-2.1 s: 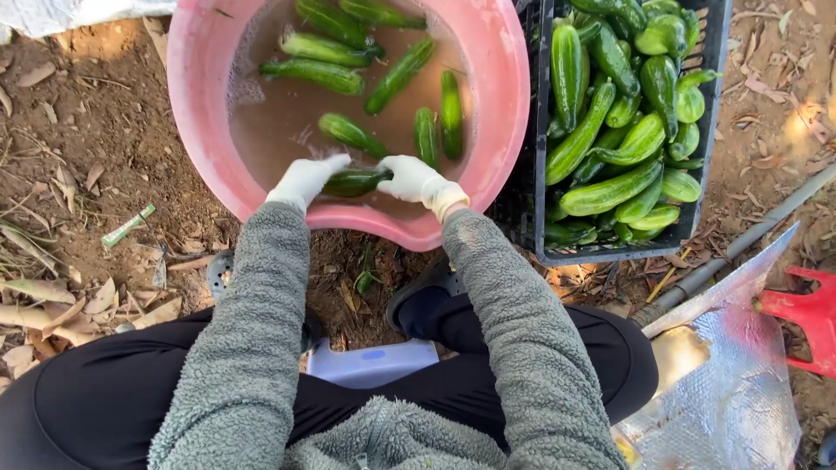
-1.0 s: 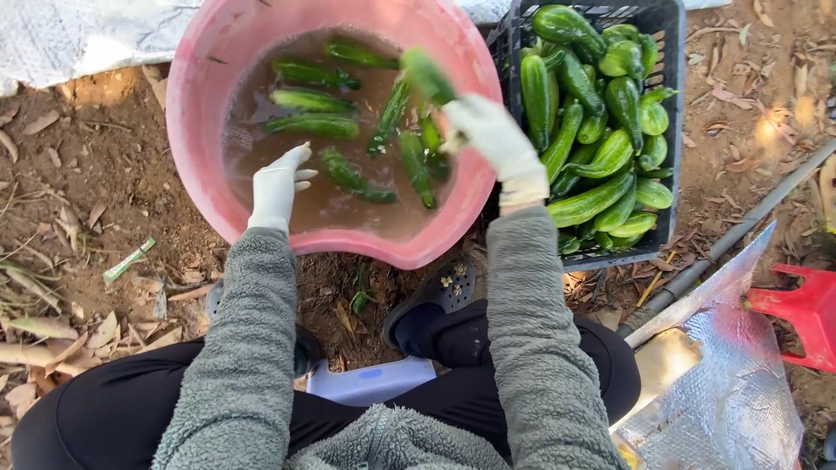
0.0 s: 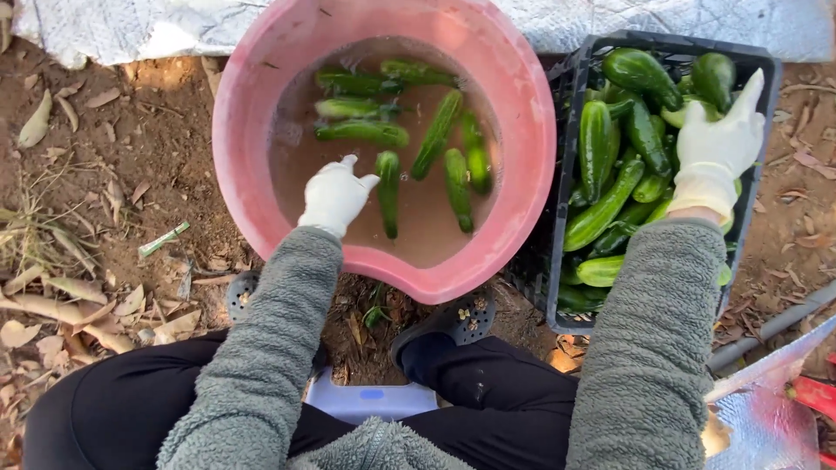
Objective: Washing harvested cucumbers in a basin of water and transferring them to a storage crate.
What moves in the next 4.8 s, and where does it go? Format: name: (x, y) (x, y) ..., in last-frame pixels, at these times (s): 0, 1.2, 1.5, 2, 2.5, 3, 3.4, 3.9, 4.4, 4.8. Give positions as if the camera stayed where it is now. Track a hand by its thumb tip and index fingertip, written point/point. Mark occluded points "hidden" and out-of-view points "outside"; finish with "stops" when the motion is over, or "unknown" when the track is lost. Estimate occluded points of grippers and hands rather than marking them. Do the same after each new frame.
green cucumber: (418, 73) (418, 73) (405, 66) (402, 100) (388, 217) (377, 218) (374, 212) (365, 213) (363, 214) (373, 207)
left hand: (375, 175)/(350, 155) (404, 212)/(403, 221) (418, 220)/(410, 224) (361, 165)/(352, 157) (378, 212)/(377, 199) (369, 210)/(371, 208) (369, 191)/(363, 196) (354, 194)/(345, 204) (373, 199)/(363, 205) (352, 196)/(343, 199)
right hand: (699, 107)/(765, 73) (431, 81)/(436, 44) (416, 89)/(427, 56) (402, 127)/(413, 101) (383, 234)/(390, 218) (380, 217)/(394, 223) (371, 218)/(379, 209) (380, 210)/(393, 219) (357, 233)/(365, 205) (397, 225)/(403, 213)

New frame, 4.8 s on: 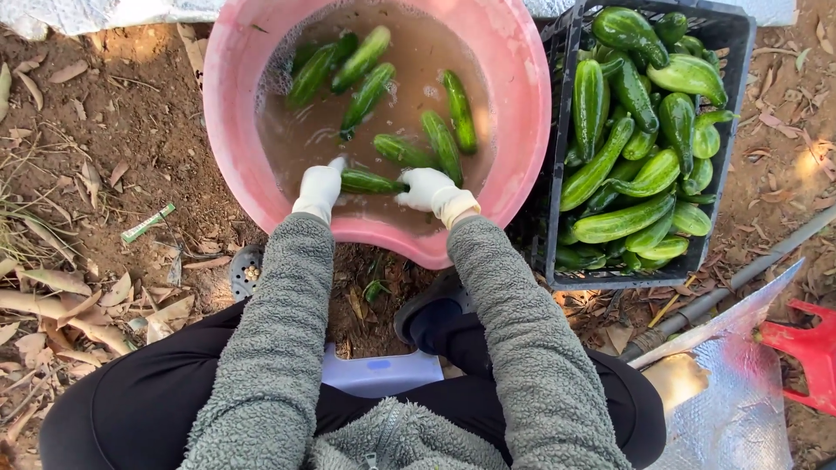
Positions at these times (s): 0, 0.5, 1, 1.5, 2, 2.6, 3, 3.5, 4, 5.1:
left hand: (350, 172)/(339, 176) (355, 152)/(343, 169) (358, 154)/(350, 163) (371, 173)/(360, 159) (397, 184)/(378, 182) (357, 184)/(357, 178) (369, 163)/(347, 162) (367, 203)/(373, 178) (370, 174)/(344, 185) (370, 167)/(347, 178)
right hand: (396, 199)/(401, 188) (374, 194)/(378, 167) (382, 200)/(384, 168) (390, 196)/(389, 176) (363, 218)/(370, 186) (409, 197)/(412, 193) (399, 194)/(399, 189) (368, 196)/(378, 178) (402, 197)/(408, 190) (393, 198)/(396, 178)

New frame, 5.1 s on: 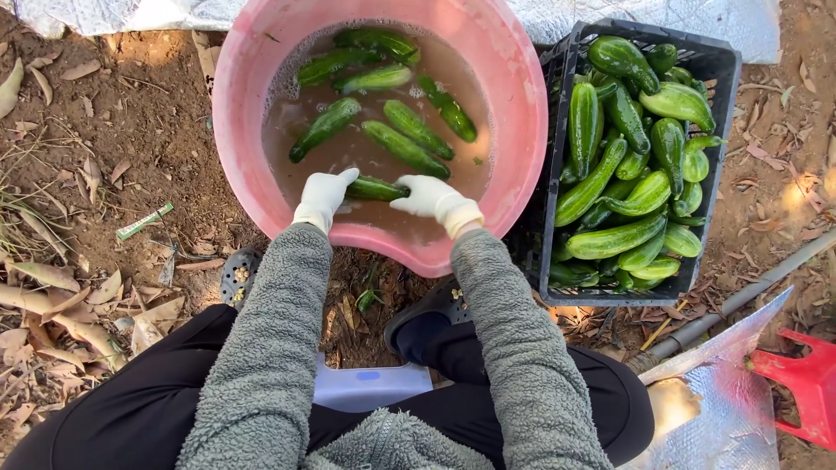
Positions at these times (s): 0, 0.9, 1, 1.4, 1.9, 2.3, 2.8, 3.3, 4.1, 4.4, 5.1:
green cucumber: (375, 189) (373, 171) (365, 173) (368, 188) (375, 168) (565, 67) (621, 103) (617, 110) stops
dark green cucumber: (325, 128) (325, 128) (325, 128) (325, 128) (325, 128) (325, 128) (325, 128) (322, 138) (374, 189) (379, 188) (388, 192)
left hand: (370, 172)/(347, 183) (358, 152)/(356, 157) (344, 149)/(340, 164) (357, 174)/(346, 185) (355, 150)/(347, 156) (318, 138)/(323, 130) (301, 136)/(300, 121) (332, 175)/(295, 146) (365, 194)/(369, 176) (372, 202)/(359, 193) (373, 189)/(363, 183)
right hand: (391, 204)/(395, 186) (377, 194)/(383, 179) (386, 195)/(392, 190) (379, 205)/(384, 186) (390, 188)/(392, 179) (545, 105)/(561, 98) (591, 132)/(635, 121) (426, 148)/(415, 141) (380, 215)/(391, 184) (382, 194)/(400, 188) (394, 173)/(405, 186)

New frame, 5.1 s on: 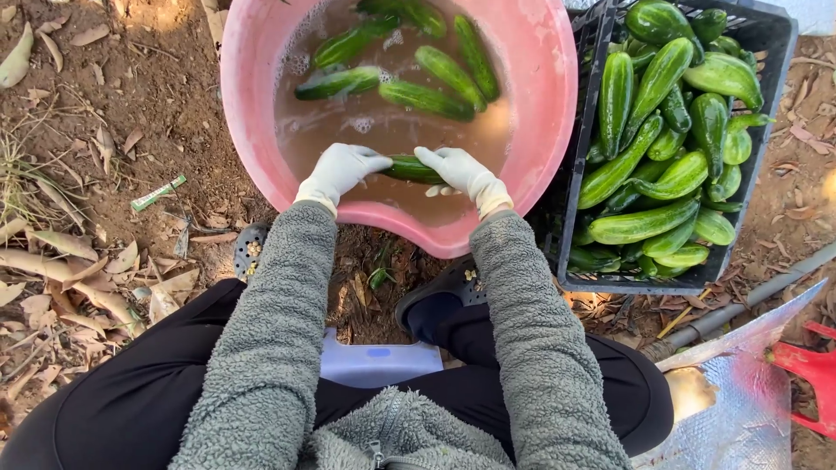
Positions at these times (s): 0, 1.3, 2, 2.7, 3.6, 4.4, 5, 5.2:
dark green cucumber: (411, 168) (406, 174) (405, 129) (398, 149) (393, 172) (404, 179) (449, 150) (559, 163)
left hand: (390, 165)/(379, 158) (391, 177)/(383, 166) (411, 174)/(395, 143) (378, 140)/(373, 146) (378, 146)/(367, 147) (377, 175)/(376, 159) (382, 125)/(402, 107) (356, 100)/(358, 88)
right hand: (412, 149)/(423, 162) (397, 200)/(419, 180) (375, 143)/(403, 168) (430, 127)/(429, 142) (407, 197)/(419, 193) (425, 195)/(425, 185) (447, 166)/(449, 153) (554, 172)/(554, 163)

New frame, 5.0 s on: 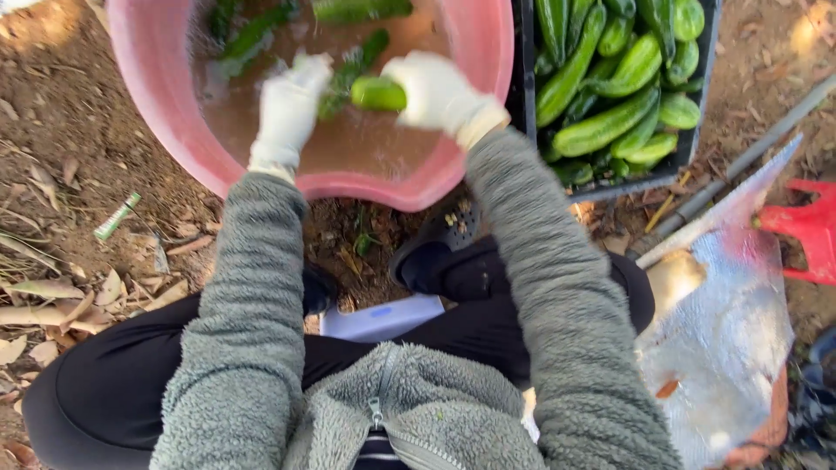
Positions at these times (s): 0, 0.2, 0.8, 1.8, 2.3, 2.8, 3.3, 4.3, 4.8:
dark green cucumber: (385, 94) (499, 78) (584, 165) (607, 172) (621, 166) stops
pale-tipped green cucumber: (321, 96) (321, 96) (321, 96) (321, 96) (321, 96) (344, 63) (318, 119) (322, 119) (325, 133)
left hand: (315, 84)/(329, 59) (277, 63)/(277, 48) (282, 100)/(284, 94) (279, 99)/(284, 101) (288, 101)/(300, 110) (299, 103)/(294, 96) (316, 97)/(295, 80) (312, 102)/(304, 105) (318, 128)/(309, 126)
right hand: (392, 112)/(391, 97) (502, 91)/(500, 80) (619, 174)/(596, 152) (643, 174)/(623, 147) (527, 106)/(521, 90) (314, 103)/(366, 52) (317, 144)/(305, 110) (327, 107)/(347, 112) (346, 113)/(359, 126)

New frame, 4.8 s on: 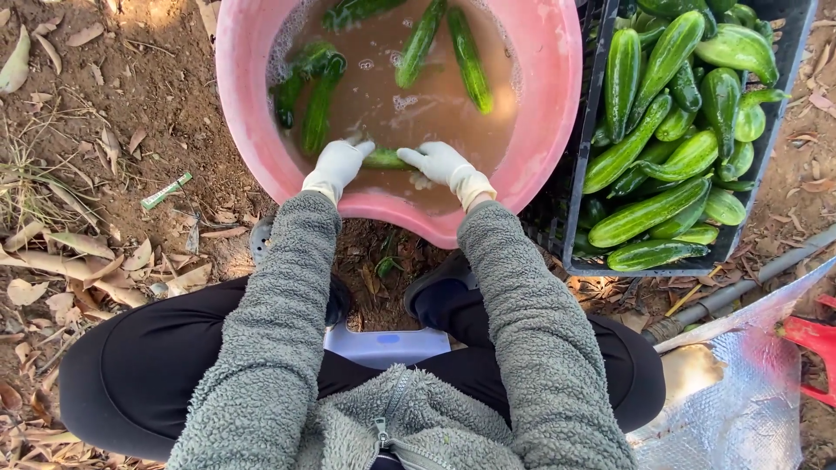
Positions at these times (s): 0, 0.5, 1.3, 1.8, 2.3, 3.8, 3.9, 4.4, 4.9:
pale-tipped green cucumber: (384, 159) (396, 157) (400, 149) (395, 137) (357, 125) (408, 141) (412, 141) (406, 150) (405, 140)
left hand: (377, 152)/(368, 148) (361, 166)/(370, 144) (389, 144)/(382, 125) (374, 132)/(370, 129) (372, 133)/(365, 125) (397, 138)/(386, 132) (395, 142)/(386, 135) (407, 174)/(384, 154) (399, 159)/(371, 149)
right hand: (408, 145)/(416, 159) (418, 135)/(420, 152) (416, 126)/(419, 141) (453, 104)/(454, 105) (389, 93)/(376, 92) (422, 119)/(422, 141) (425, 117)/(427, 137) (413, 143)/(426, 140) (447, 112)/(444, 106)

